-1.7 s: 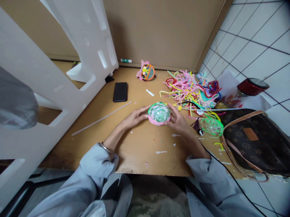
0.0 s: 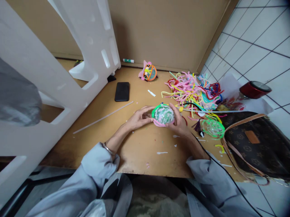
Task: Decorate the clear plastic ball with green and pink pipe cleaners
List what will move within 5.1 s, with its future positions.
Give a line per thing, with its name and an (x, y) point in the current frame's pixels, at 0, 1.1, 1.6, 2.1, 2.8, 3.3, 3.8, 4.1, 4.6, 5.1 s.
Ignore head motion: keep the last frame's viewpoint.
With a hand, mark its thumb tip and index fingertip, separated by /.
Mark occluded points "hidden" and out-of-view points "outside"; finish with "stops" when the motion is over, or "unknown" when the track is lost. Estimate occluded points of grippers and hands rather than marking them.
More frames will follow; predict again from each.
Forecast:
left hand: (155, 120)/(157, 109) (160, 125)/(159, 113) (159, 124)/(160, 113) (161, 127)/(159, 112) (161, 126)/(158, 113) (159, 124)/(158, 113) (155, 123)/(160, 109) (155, 121)/(158, 108) (155, 119)/(157, 107) (154, 123)/(157, 110)
right hand: (163, 125)/(168, 104) (157, 124)/(170, 102) (159, 123)/(170, 103) (159, 124)/(169, 104) (158, 124)/(169, 104) (162, 120)/(169, 104) (167, 119)/(171, 103) (171, 115)/(173, 102) (163, 121)/(171, 102) (161, 125)/(172, 101)

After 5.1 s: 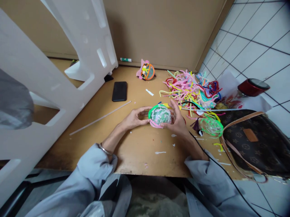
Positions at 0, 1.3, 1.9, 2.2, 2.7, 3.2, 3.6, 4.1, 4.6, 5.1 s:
right hand: (159, 124)/(170, 100) (163, 124)/(164, 104) stops

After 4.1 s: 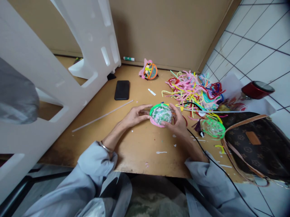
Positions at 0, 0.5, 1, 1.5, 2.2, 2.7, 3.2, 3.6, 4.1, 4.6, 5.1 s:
left hand: (153, 118)/(153, 106) (151, 118)/(153, 110) (151, 118)/(153, 111) (151, 118)/(153, 112) (152, 119)/(154, 112) (152, 119)/(154, 112) (152, 120)/(154, 112) (153, 119)/(155, 112) (153, 119)/(154, 112) (152, 120)/(150, 112) (149, 115)/(151, 105)
right hand: (161, 122)/(167, 104) (160, 123)/(166, 105) (161, 123)/(166, 106) (161, 122)/(166, 106) (161, 123)/(166, 106) (163, 121)/(166, 106) (163, 120)/(166, 106) (163, 119)/(168, 105) (165, 118)/(168, 106) (167, 118)/(170, 105) (167, 118)/(170, 106)

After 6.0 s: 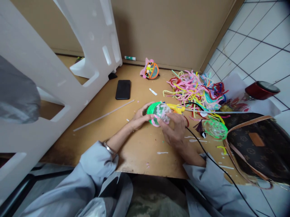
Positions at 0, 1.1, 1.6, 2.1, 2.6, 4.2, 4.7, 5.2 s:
clear plastic ball with green and pink pipe cleaners: (159, 114) (159, 115) (160, 115) (159, 115) (151, 104) (139, 95) (133, 96) (162, 128)
yellow hot glue gun with glue stick: (176, 108) (176, 108) (176, 108) (176, 108) (175, 109) (180, 112) (177, 103) (166, 104)
left hand: (155, 116)/(156, 104) (157, 119)/(157, 104) (155, 119)/(157, 105) (157, 117)/(157, 104) (145, 104)/(145, 94) (133, 96)/(133, 88) (120, 94)/(133, 86) (151, 128)/(165, 115)
right hand: (164, 124)/(158, 120) (162, 123)/(156, 119) (162, 122)/(156, 119) (166, 124)/(162, 114) (179, 116)/(181, 110) (185, 122)/(187, 115) (179, 115)/(182, 108) (171, 114)/(170, 108)

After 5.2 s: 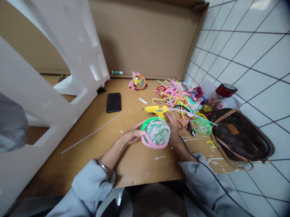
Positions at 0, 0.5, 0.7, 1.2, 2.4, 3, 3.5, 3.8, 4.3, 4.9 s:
clear plastic ball with green and pink pipe cleaners: (155, 133) (157, 137) (157, 139) (159, 142) (160, 141) (160, 141) (161, 142) (161, 141) (161, 139) (164, 142)
yellow hot glue gun with glue stick: (156, 110) (163, 108) (163, 110) (161, 115) (155, 118) (156, 119) (156, 119) (156, 119) (156, 119) (161, 113)
left hand: (145, 134)/(157, 120) (146, 137)/(159, 125) (148, 139)/(160, 127) (148, 142)/(161, 130) (151, 146)/(161, 126) (151, 146)/(161, 127) (153, 147)/(162, 128) (153, 147)/(162, 128) (153, 143)/(161, 125) (156, 145)/(164, 127)
right hand: (162, 119)/(161, 114) (164, 119)/(168, 111) (163, 120)/(165, 115) (161, 122)/(161, 115) (160, 122)/(158, 122) (172, 114)/(171, 117) (170, 114)/(172, 119) (171, 114)/(171, 119) (164, 120)/(164, 119) (165, 120)/(167, 115)

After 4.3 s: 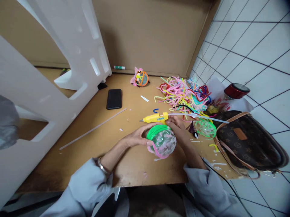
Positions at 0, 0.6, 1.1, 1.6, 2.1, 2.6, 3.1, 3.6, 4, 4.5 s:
clear plastic ball with green and pink pipe cleaners: (161, 141) (164, 144) (159, 143) (161, 146) (162, 147) (162, 149) (156, 146) (155, 141) (154, 140) (151, 124)
yellow hot glue gun with glue stick: (156, 118) (163, 113) (163, 111) (166, 112) (167, 114) (168, 115) (158, 114) stops
short curved blue pipe cleaner piece: (155, 110) (155, 110) (155, 110) (155, 110) (155, 110) (155, 110) (155, 110) (155, 110) (154, 98) hidden
left hand: (153, 146)/(162, 126) (156, 148)/(165, 128) (149, 145)/(161, 127) (149, 147)/(163, 130) (151, 148)/(164, 132) (151, 150)/(164, 132) (140, 144)/(161, 129) (140, 139)/(160, 124) (139, 137)/(159, 123) (142, 124)/(150, 114)
right hand: (165, 121)/(166, 119) (166, 120)/(169, 115) (165, 119)/(168, 110) (170, 117)/(174, 111) (170, 121)/(173, 112) (174, 118)/(174, 113) (161, 105)/(160, 107) (159, 109)/(156, 105) (160, 100)/(158, 100) (183, 107)/(182, 108)

